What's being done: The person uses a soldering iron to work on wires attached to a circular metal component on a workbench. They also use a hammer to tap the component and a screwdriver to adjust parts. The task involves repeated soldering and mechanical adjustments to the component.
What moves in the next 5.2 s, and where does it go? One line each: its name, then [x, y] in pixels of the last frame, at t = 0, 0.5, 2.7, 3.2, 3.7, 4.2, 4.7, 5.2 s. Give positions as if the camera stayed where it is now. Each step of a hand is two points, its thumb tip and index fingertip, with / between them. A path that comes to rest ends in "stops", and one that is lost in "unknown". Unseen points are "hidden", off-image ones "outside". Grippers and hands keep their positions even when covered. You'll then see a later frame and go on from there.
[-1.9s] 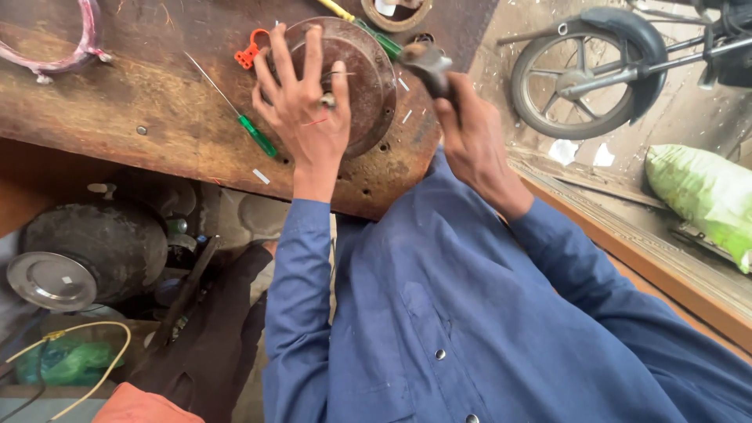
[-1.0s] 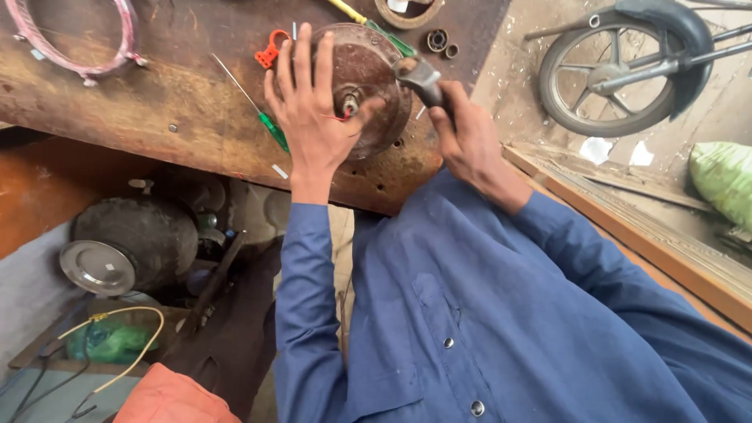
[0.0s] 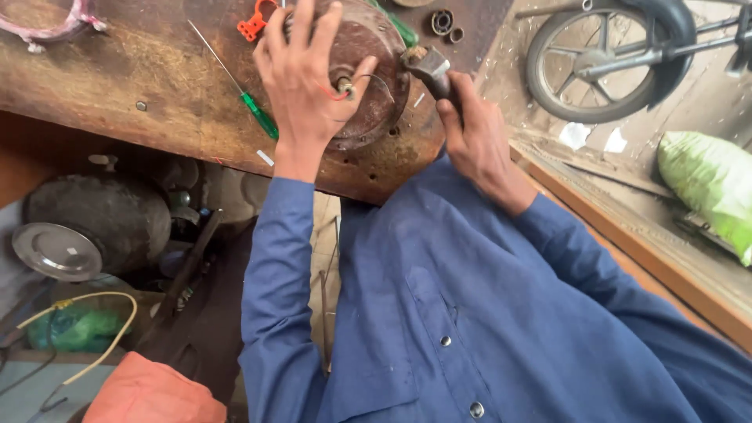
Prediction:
hammer with brown handle: [434, 75] [423, 58] [197, 89] stops
round brown fan motor housing: [345, 78] [336, 75] [322, 82] [320, 96] [338, 132] [340, 140] [340, 140] [350, 127]
long screwdriver with yellow shaft and green handle: [388, 15] [388, 15] [388, 15] [368, 18] [357, 20] [460, 88] [467, 117] [457, 128]
left hand: [366, 61]/[334, 9] [381, 72]/outside [312, 88]/[268, 85] [286, 103]/[272, 100] [308, 159]/[291, 154] [321, 228]/[287, 190] [361, 208]/[273, 165] [400, 129]/[343, 75]
right hand: [445, 101]/[450, 77] [435, 82]/[438, 63] unknown

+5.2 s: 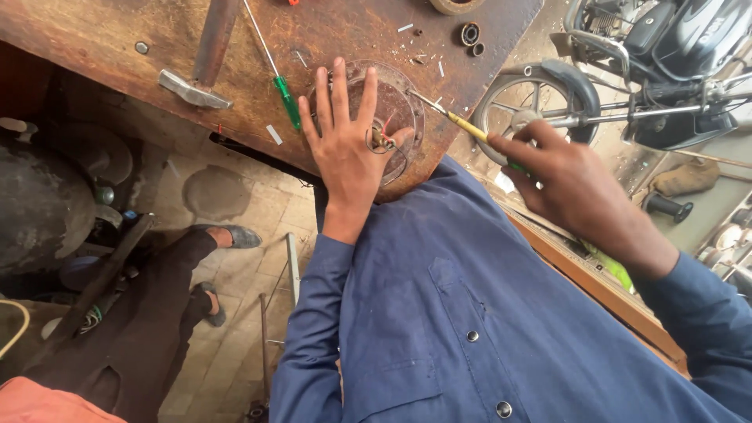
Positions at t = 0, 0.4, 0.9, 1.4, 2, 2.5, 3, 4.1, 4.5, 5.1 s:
long screwdriver with yellow shaft and green handle: [477, 133] [474, 129] [479, 131] [469, 82] [502, 68] [513, 92] [484, 85] [498, 106] [511, 90] [515, 101]
right hand: [508, 175]/[490, 143] [502, 165]/[491, 134] [504, 166]/[496, 136] [548, 88]/[514, 48] [531, 82]/[533, 58] [548, 100]/[556, 94] [552, 114]/[527, 92] [552, 123]/[555, 104] [539, 94]/[546, 73] [547, 102]/[559, 109]

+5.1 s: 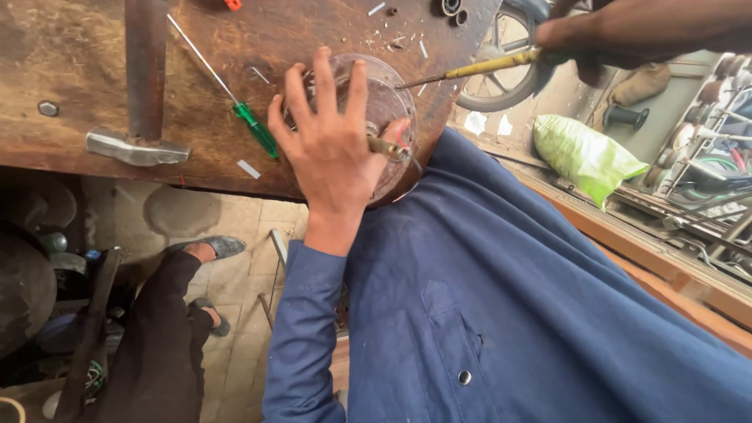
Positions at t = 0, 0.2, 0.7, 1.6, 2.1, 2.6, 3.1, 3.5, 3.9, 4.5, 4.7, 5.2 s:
long screwdriver with yellow shaft and green handle: [503, 62] [497, 55] [491, 66] [475, 51] [481, 58] [473, 61] [472, 49] [464, 49] [480, 61] [479, 47] [461, 42] [471, 61]
left hand: [407, 121]/[356, 62] [403, 118]/[352, 65] [403, 115]/[350, 63] [401, 113]/[347, 59] [405, 112]/[348, 60] [400, 111]/[348, 58] [399, 111]/[344, 60] [394, 113]/[346, 56] [399, 110]/[348, 56] [395, 110]/[347, 52] [400, 105]/[344, 56] [396, 115]/[346, 58]
right hand: [546, 64]/[558, 69] [535, 68]/[532, 47] [558, 77]/[551, 51] [525, 57]/[521, 36] [528, 69]/[535, 54] [556, 43]/[576, 35] [541, 46]/[531, 29] [542, 60]/[536, 42] [551, 56]/[567, 48] [534, 88]/[540, 71] [544, 76]/[541, 63] [524, 94]/[520, 70]

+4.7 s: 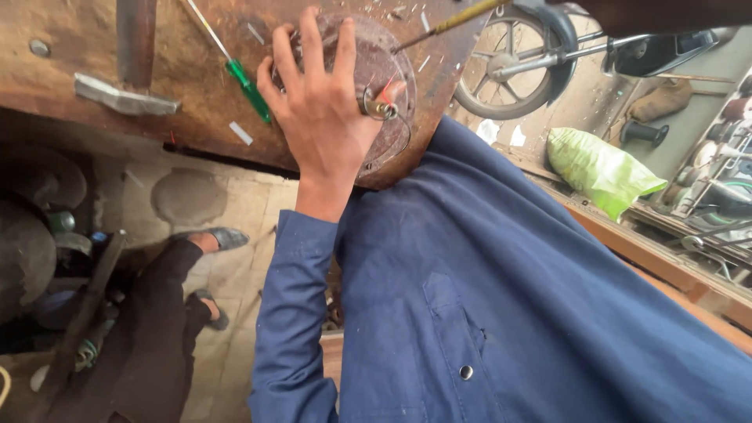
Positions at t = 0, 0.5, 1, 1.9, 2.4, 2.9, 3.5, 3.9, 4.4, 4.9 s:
long screwdriver with yellow shaft and green handle: [468, 15] [477, 32] [469, 34] [514, 87] [495, 87] [481, 92] [495, 49] [506, 41] [493, 71] [484, 64]
left hand: [401, 79]/[343, 21] [397, 90]/[346, 24] [397, 82]/[342, 23] [377, 67]/[327, 4] [367, 63]/[332, 12] [368, 61]/[331, 10] [372, 60]/[333, 11] [379, 59]/[338, 8] [389, 58]/outside [389, 51]/outside
right hand: [555, 52]/[552, 37] [532, 68]/[528, 42] [527, 43]/[511, 24] [553, 116]/[558, 93] [544, 109]/[546, 97] [548, 102]/[535, 92] [551, 54]/[536, 42] [555, 38]/[540, 23] [527, 92]/[528, 58] [579, 76]/[539, 48]

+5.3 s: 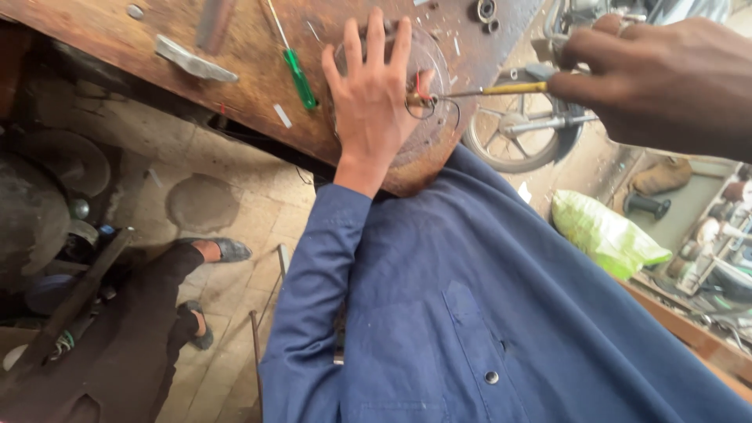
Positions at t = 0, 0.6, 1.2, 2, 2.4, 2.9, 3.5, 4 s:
long screwdriver with yellow shaft and green handle: [521, 88] [531, 67] [535, 84] [541, 81] [543, 89] [536, 112] [532, 117] [512, 131]
left hand: [430, 70]/[403, 17] [427, 69]/[400, 18] [424, 69]/[395, 20] [411, 102]/[420, 64] [409, 116]/[409, 111] [418, 141]/[412, 84] [411, 137]/[420, 71] [409, 138]/[421, 53]
right hand: [598, 99]/[571, 75] [615, 66]/[583, 50] [578, 110]/[597, 86] [576, 102]/[599, 88] [574, 109]/[598, 95] [571, 133]/[592, 117] [565, 137]/[584, 123] [566, 155]/[572, 141]

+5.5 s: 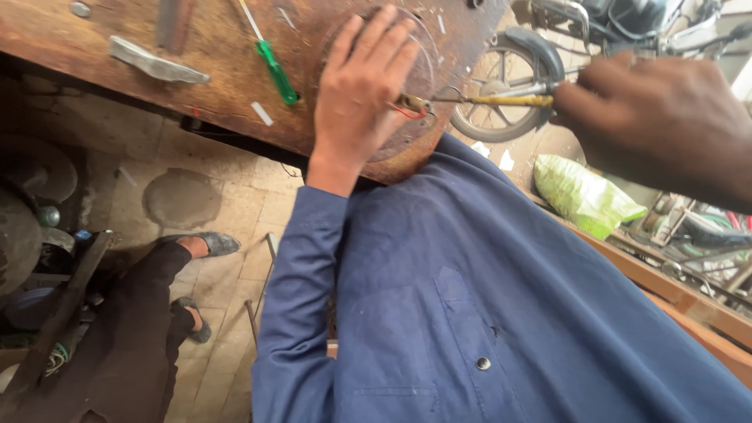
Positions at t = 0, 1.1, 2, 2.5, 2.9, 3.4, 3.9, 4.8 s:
long screwdriver with yellow shaft and green handle: [519, 101] [527, 100] [506, 112] [498, 98] [509, 106] [509, 92] [502, 104] [497, 109]
left hand: [409, 106]/[415, 39] [421, 99]/[415, 38] [407, 98]/[414, 44] [401, 98]/[405, 40] [405, 98]/[410, 43] [407, 98]/[423, 47] [410, 98]/[418, 46] [405, 91]/[408, 36]
right hand: [572, 120]/[580, 102] [581, 126]/[591, 107] [545, 134]/[566, 119] [568, 129]/[561, 102] [541, 116]/[551, 102] [539, 95]/[557, 84] [560, 120]/[565, 108] [531, 133]/[545, 116]

